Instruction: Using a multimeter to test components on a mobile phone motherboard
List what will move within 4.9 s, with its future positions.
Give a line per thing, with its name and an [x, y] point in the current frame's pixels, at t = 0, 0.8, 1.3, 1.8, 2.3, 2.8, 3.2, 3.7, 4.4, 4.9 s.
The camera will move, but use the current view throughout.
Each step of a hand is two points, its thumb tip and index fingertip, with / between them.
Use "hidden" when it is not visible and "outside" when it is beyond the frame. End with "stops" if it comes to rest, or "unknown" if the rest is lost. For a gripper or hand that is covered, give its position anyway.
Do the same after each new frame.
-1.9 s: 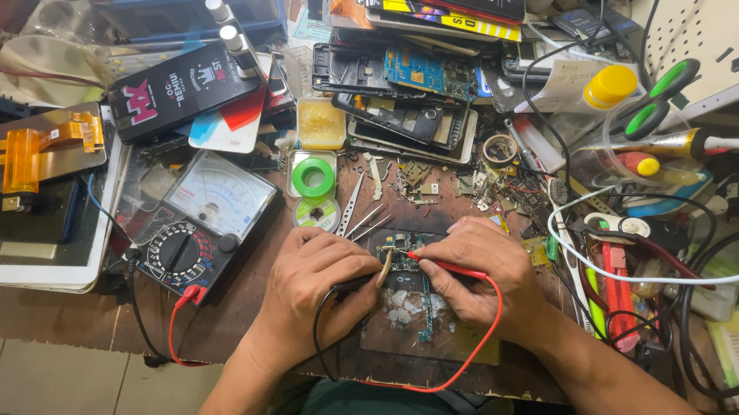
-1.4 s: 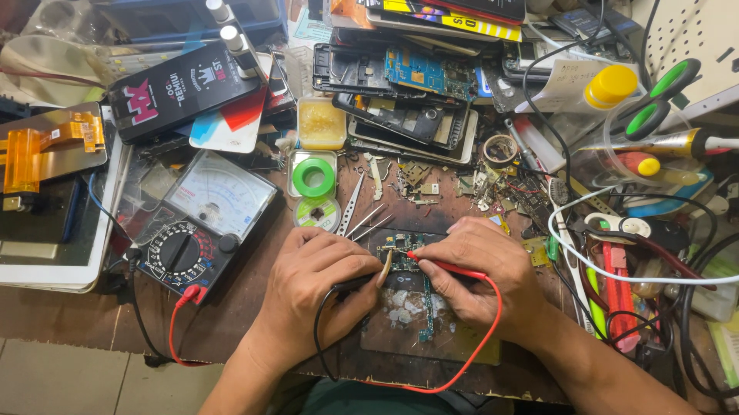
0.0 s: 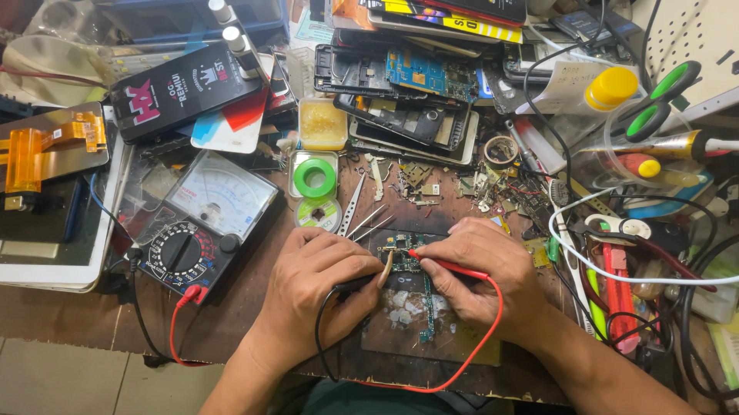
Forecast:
red multimeter probe: [448, 265] [448, 267] [451, 265] [472, 256] [466, 260] [460, 261] [460, 260] [468, 256] stops
right hand: [423, 261]/[417, 253] [423, 263]/[414, 255] [427, 261]/[420, 256] [447, 245]/[443, 252] [441, 251]/[437, 253] [436, 253]/[433, 253] [435, 251]/[434, 254] [445, 246]/[442, 250] [448, 244]/[445, 253] [445, 244]/[441, 249]

